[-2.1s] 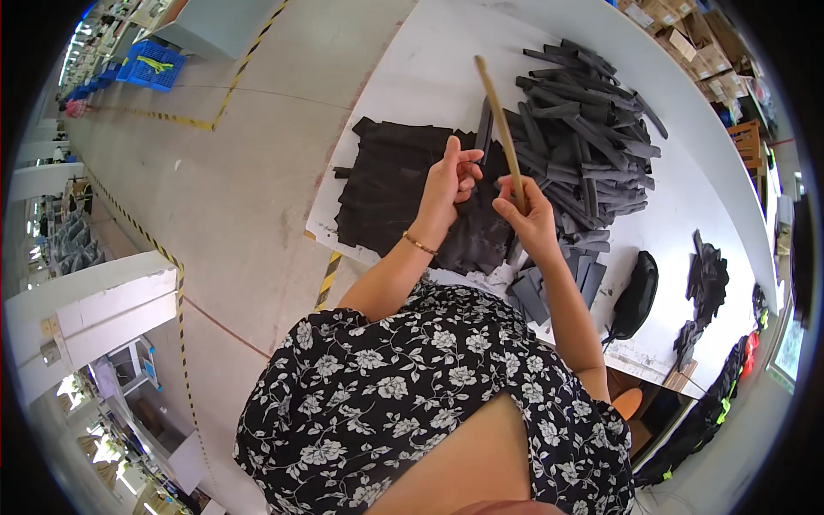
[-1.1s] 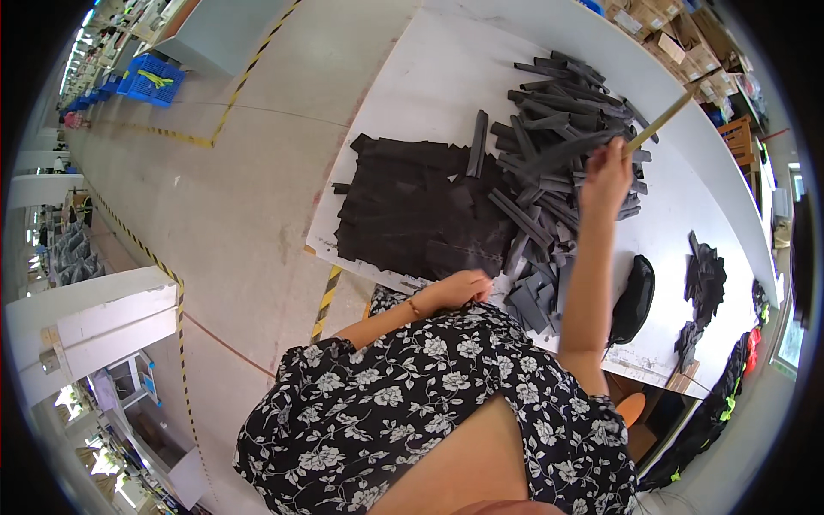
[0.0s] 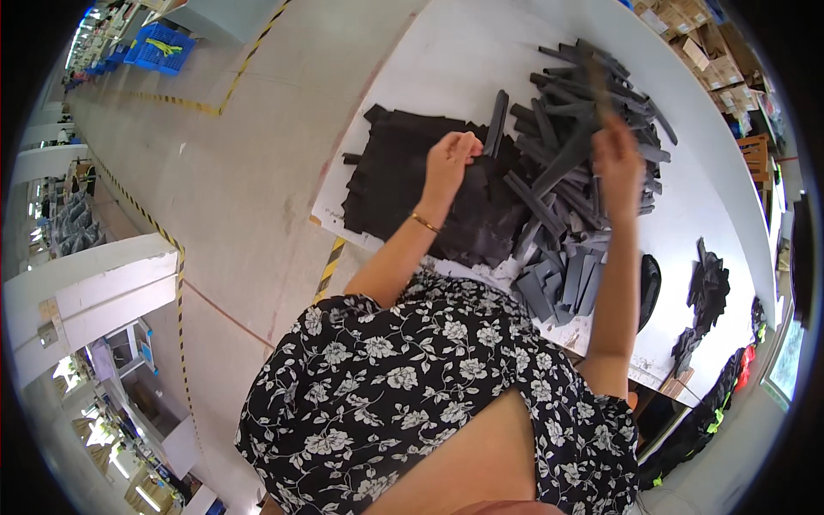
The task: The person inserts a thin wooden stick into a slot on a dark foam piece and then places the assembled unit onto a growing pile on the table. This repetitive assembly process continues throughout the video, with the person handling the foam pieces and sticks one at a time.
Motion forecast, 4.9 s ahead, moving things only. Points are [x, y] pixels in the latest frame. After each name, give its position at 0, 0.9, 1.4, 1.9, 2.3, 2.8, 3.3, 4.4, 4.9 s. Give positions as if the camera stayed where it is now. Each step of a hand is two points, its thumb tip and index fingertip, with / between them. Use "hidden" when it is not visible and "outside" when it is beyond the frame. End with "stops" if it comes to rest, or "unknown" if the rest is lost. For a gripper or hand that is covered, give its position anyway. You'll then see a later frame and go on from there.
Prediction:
thin wooden stick: [601, 98] [495, 209] [458, 172] [478, 222] [498, 215] [503, 228] [492, 225] [613, 167] [653, 197]
dark gray sleeve piece: hidden [441, 177] [460, 182] [456, 183] [480, 174] [486, 179] [458, 168] [579, 213] [603, 219]
left hand: [469, 134]/[477, 146] [467, 195]/[467, 190] [454, 172]/[468, 175] [446, 144]/[456, 158] [455, 140]/[490, 155] [486, 145]/[491, 155] [461, 126]/[473, 126] [573, 176]/[573, 187] [564, 255]/[555, 264]
right hand: [601, 133]/[608, 116] [534, 228]/[530, 218] [481, 213]/[479, 202] [508, 274]/[507, 279] [517, 271]/[512, 281] [526, 287]/[518, 299] [500, 287]/[497, 288] [579, 235]/[582, 240] [613, 232]/[616, 224]

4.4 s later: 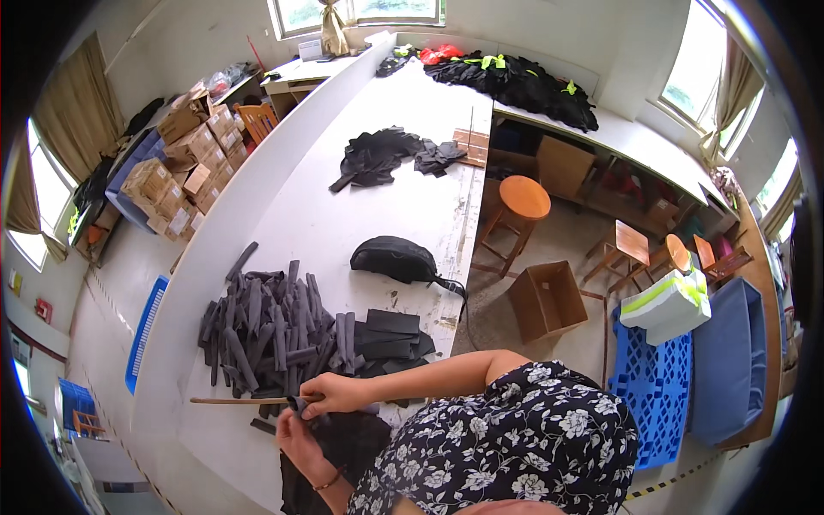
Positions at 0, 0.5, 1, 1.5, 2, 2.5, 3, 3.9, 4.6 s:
thin wooden stick: [251, 402] [270, 333] [282, 378] [351, 399] [327, 421] [318, 449] [347, 446] [213, 372] [221, 399]
dark gray sleeve piece: [297, 409] [301, 377] hidden hidden hidden hidden hidden hidden hidden
dark gray sleeve piece: hidden hidden hidden [318, 458] [324, 427] [319, 450] [316, 460] [290, 414] [282, 419]
left hand: [274, 417]/[285, 409] [339, 405]/[350, 407] [342, 445]/[337, 445] [321, 438]/[319, 438] [334, 420]/[331, 419] [291, 458]/[295, 446] [278, 464]/[288, 458] [312, 423]/[329, 426] [257, 421]/[266, 415]
right hand: [307, 417]/[315, 405] [308, 367]/[302, 363] [319, 366]/[318, 364] [371, 373]/[368, 370] [351, 404]/[343, 402] [339, 438]/[325, 434] [389, 426]/[403, 425] [263, 393]/[273, 395] [269, 405]/[283, 404]

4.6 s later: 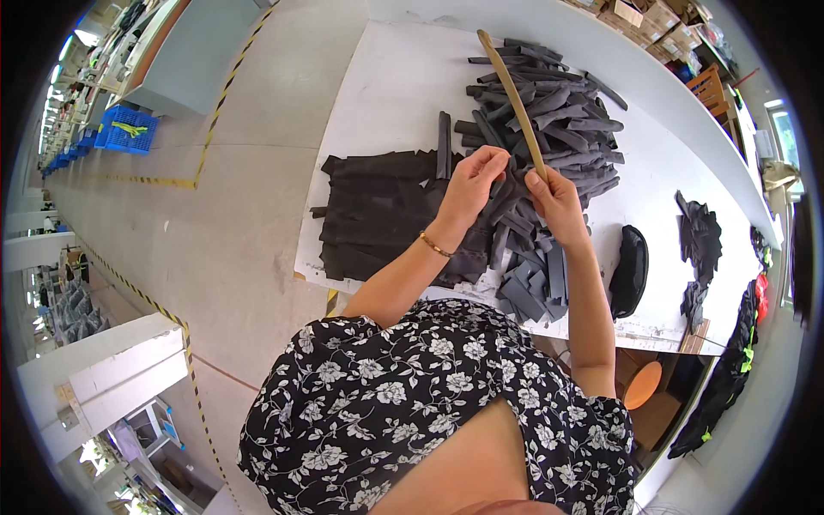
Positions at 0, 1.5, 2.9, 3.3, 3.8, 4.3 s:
thin wooden stick: [518, 103] [531, 254] [491, 269] [486, 142] [604, 111] [496, 125]
dark gray sleeve piece: hidden [450, 237] [410, 204] [474, 201] [526, 196] [492, 205]
left hand: [501, 155]/[509, 165] [461, 248]/[459, 239] [358, 159]/[373, 164] [456, 166]/[465, 170] [490, 278]/[479, 291] [488, 183]/[490, 184]
right hand: [530, 174]/[529, 190] [583, 273]/[580, 264] [540, 310]/[541, 320] [489, 214]/[491, 209] [568, 151]/[560, 163] [505, 194]/[505, 200]

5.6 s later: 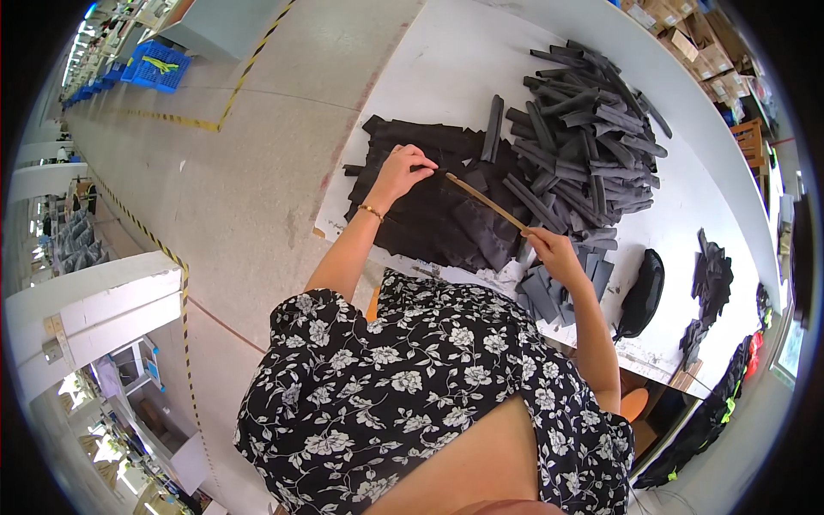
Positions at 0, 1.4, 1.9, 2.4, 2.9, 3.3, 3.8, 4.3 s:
thin wooden stick: [488, 202] [498, 241] [504, 263] [479, 167] [632, 126] [548, 168] [503, 219] [479, 208]
dark gray sleeve piece: [409, 165] [464, 189] [453, 185] [480, 217] [556, 195] hidden hidden hidden
dark gray sleeve piece: hidden hidden hidden hidden hidden hidden [419, 190] [474, 207]
left hand: [431, 173]/[433, 167] [434, 140]/[458, 148] [436, 120]/[445, 125] [446, 136]/[451, 145] [523, 247]/[524, 257] [437, 203]/[438, 194] [440, 194]/[441, 190] [491, 218]/[491, 214]
right hand: [531, 238]/[526, 235] [530, 303]/[523, 313] [542, 322]/[538, 336] [499, 253]/[499, 239] [604, 160]/[599, 176] [582, 210]/[577, 207] [551, 246]/[548, 240] [520, 232]/[517, 222]

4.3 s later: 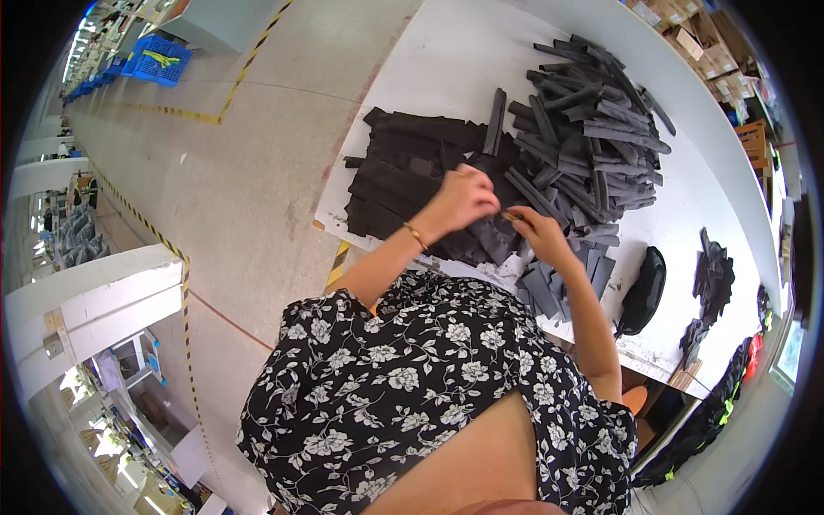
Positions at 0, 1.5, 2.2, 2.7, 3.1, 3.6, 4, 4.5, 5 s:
thin wooden stick: [479, 201] [483, 176] [599, 87] [546, 111] [688, 109] [553, 234] [555, 242] [480, 188] [482, 224]
dark gray sleeve piece: [474, 200] [493, 194] [558, 201] [531, 195] hidden hidden hidden hidden hidden
dark gray sleeve piece: hidden hidden hidden hidden hidden [477, 214] [492, 208] [483, 193] [455, 183]
left hand: [491, 211]/[491, 207] [466, 133]/[481, 140] [519, 170]/[524, 172] [530, 158]/[533, 170] [503, 226]/[503, 217] [500, 234]/[500, 225] [506, 222]/[507, 213] [484, 182]/[498, 183] [444, 142]/[455, 155]
right hand: [520, 226]/[517, 216] [503, 220]/[511, 206] [583, 163]/[587, 180] [535, 187]/[542, 196] [659, 141]/[653, 140] [606, 271]/[602, 264] [602, 267]/[599, 256] [509, 235]/[502, 231] [514, 278]/[511, 275]

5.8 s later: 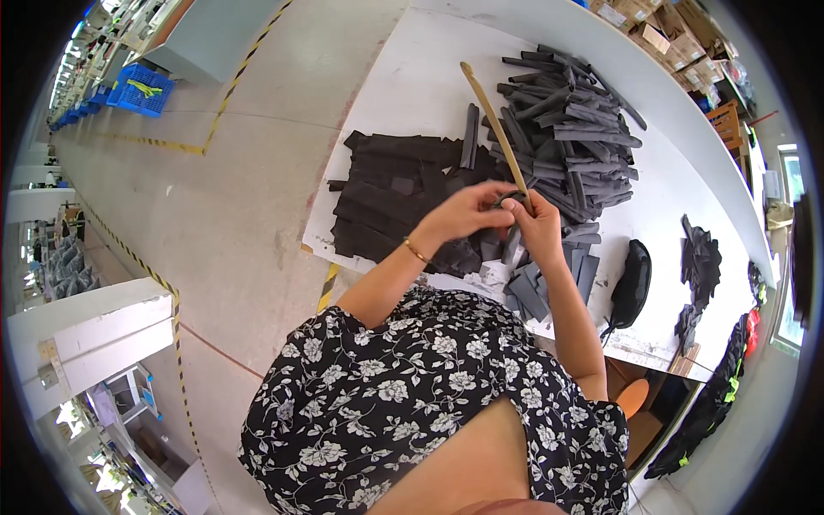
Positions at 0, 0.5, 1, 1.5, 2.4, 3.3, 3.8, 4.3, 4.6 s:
thin wooden stick: [501, 135] [652, 115] [541, 114] [551, 93] [471, 223] [439, 189] [448, 226] [479, 154] [490, 122]
dark gray sleeve piece: [507, 200] [579, 163] [512, 205] [519, 189] hidden hidden hidden hidden hidden
dark gray sleeve piece: hidden hidden hidden hidden [386, 204] [443, 200] [427, 198] [459, 197] [501, 191]
left hand: [510, 203]/[518, 208] [483, 268]/[475, 282] [509, 176]/[517, 184] [510, 219]/[512, 236] [398, 210]/[395, 207] [427, 188]/[443, 187] [408, 157]/[413, 165] [418, 144]/[427, 155] [497, 184]/[499, 179]
right hand: [506, 201]/[511, 209] [618, 140]/[611, 153] [528, 189]/[528, 202] [540, 165]/[541, 178] [525, 243]/[523, 235] [473, 239]/[471, 224] [483, 274]/[479, 274] [489, 228]/[495, 216] [506, 187]/[502, 194]

